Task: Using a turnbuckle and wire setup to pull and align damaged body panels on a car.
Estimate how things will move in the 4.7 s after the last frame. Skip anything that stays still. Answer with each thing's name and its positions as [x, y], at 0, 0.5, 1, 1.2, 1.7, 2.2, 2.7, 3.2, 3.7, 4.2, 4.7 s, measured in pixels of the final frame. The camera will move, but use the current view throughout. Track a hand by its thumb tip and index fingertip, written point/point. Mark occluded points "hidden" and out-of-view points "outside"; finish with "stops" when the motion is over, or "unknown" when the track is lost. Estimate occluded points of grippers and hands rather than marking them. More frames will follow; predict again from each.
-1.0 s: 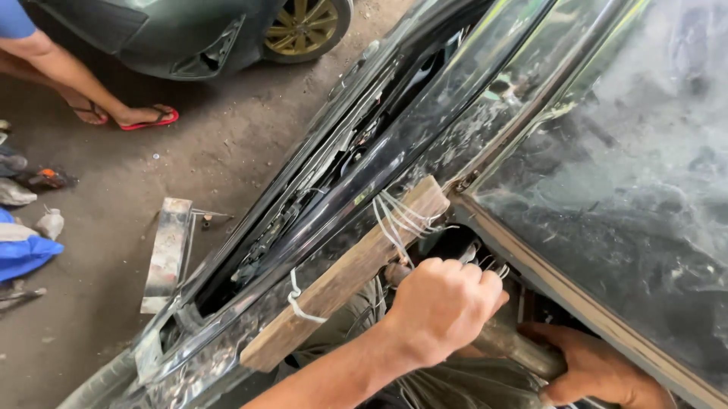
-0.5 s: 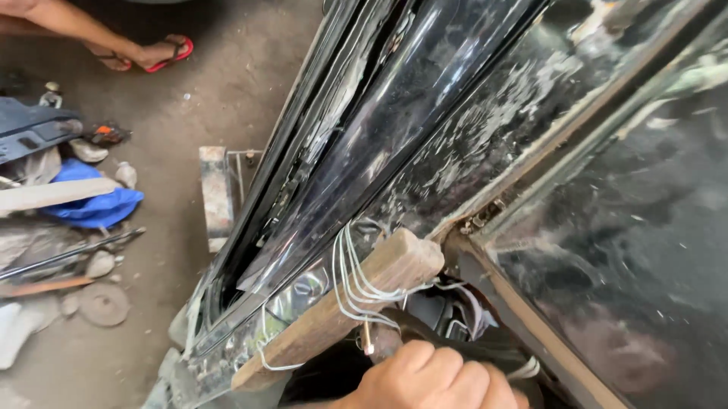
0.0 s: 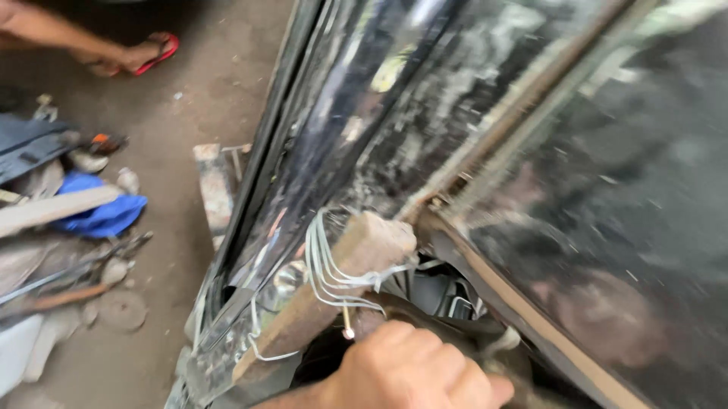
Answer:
left hand: [488, 376]/[444, 384] [491, 365]/[436, 356] [499, 374]/[431, 349] [482, 359]/[415, 338] [470, 348]/[401, 327] [473, 340]/[410, 311] [496, 349]/[429, 315] [478, 343]/[412, 305] [476, 349]/[414, 313] outside/[405, 369] [499, 336]/[440, 301]
right hand: [580, 381]/[514, 287] outside/[507, 324] outside/[535, 379] outside/[538, 363] outside/[525, 356] outside/[539, 346] outside/[552, 370] outside/[569, 389] outside/[565, 374] outside/[572, 401] outside/[605, 391]

